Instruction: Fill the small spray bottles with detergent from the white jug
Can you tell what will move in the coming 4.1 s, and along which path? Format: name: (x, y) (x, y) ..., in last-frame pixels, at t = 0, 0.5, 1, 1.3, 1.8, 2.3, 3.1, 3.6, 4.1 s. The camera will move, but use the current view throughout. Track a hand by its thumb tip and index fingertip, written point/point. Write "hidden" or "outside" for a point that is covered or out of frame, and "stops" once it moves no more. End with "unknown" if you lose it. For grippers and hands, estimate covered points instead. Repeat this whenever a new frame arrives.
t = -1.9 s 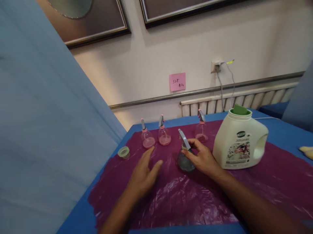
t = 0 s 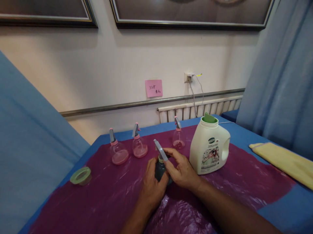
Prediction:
teal spray bottle: (162, 168) (162, 168) (161, 169) (161, 169) (163, 168) (163, 169) (164, 169) (166, 168) (164, 155)
left hand: (167, 169)/(164, 159) (167, 169)/(164, 159) (167, 168)/(164, 160) (168, 168)/(164, 160) (169, 168)/(164, 158) (170, 171)/(164, 158) (169, 172)/(165, 159) (171, 173)/(166, 159) (153, 164)/(148, 152)
right hand: (165, 161)/(160, 151) (165, 161)/(160, 152) (165, 162)/(160, 154) (165, 162)/(160, 154) (165, 162)/(160, 152) (164, 163)/(161, 157) (164, 164)/(160, 157) (163, 166)/(161, 159) (159, 144)/(160, 142)

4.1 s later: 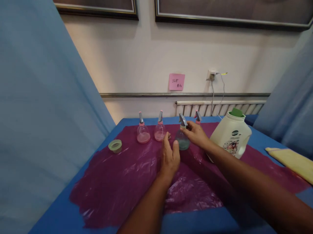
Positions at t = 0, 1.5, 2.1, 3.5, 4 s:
teal spray bottle: (182, 138) (178, 131) stops
clear pink spray bottle: (198, 126) (196, 132) (186, 150) stops
pink and grey spray head with tube: (198, 116) (197, 120) (189, 134) (191, 140) (191, 140)
left hand: (176, 142)/(170, 133) (185, 148)/(182, 137) (189, 154)/(186, 143) (192, 155)/(189, 144) (191, 155)/(189, 144)
right hand: (181, 128)/(181, 127) (193, 124)/(194, 119) (184, 143)/(188, 132) (187, 146)/(192, 130) (188, 144)/(191, 130)

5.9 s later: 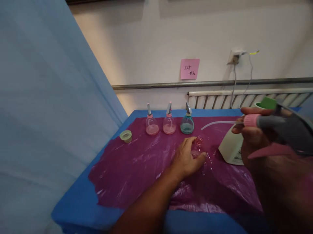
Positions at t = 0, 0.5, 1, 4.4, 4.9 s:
pink and grey spray head with tube: (182, 149) (159, 161) (138, 171) stops
white detergent jug: (241, 140) (241, 140) (241, 140) (241, 140) (252, 134)
left hand: (203, 154)/(198, 139) (204, 156)/(199, 139) (202, 153)/(198, 137) (204, 159)/(195, 136) (203, 154)/(192, 133)

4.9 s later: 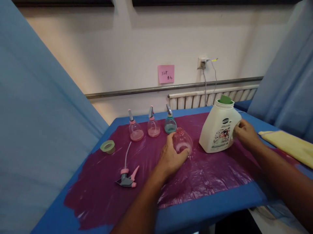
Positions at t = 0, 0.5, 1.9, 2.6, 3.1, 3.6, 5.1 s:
white detergent jug: (220, 127) hidden (229, 124) (231, 121) stops
left hand: (186, 151)/(175, 133) (184, 152)/(177, 137) (187, 154)/(181, 136) stops

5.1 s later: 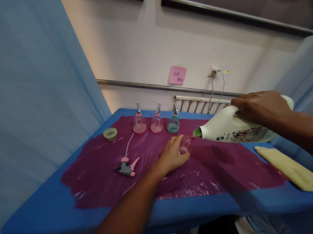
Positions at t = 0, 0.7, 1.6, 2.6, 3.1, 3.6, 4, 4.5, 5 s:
clear pink spray bottle: (186, 146) (185, 146) (185, 146) (183, 145) (186, 147) (184, 149) (183, 148) (185, 145) (188, 140)
pink and grey spray head with tube: (126, 169) (126, 169) (126, 169) (126, 169) (126, 169) (125, 174) (121, 175) (204, 97) (190, 122)
white detergent jug: (238, 125) (239, 125) (238, 124) (228, 131) stops
right hand: (237, 109)/(238, 110) (237, 109)/(239, 110) (237, 110)/(238, 110) (230, 128)/(230, 128) unknown

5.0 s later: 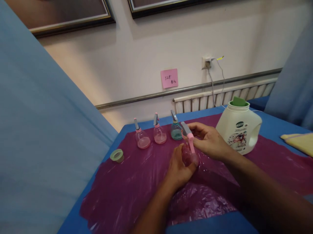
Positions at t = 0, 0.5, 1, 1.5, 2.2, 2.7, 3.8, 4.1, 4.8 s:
pink and grey spray head with tube: (187, 132) (194, 137) (193, 137) (193, 139) (189, 141) (185, 140) (185, 140) (184, 137) (185, 136)
right hand: (182, 139)/(181, 131) (188, 146)/(186, 139) (187, 146)/(186, 142) (190, 147)/(185, 142) (188, 146)/(185, 140) (184, 148)/(187, 143) (187, 146)/(186, 134) (186, 147)/(187, 133) (188, 144)/(186, 133)

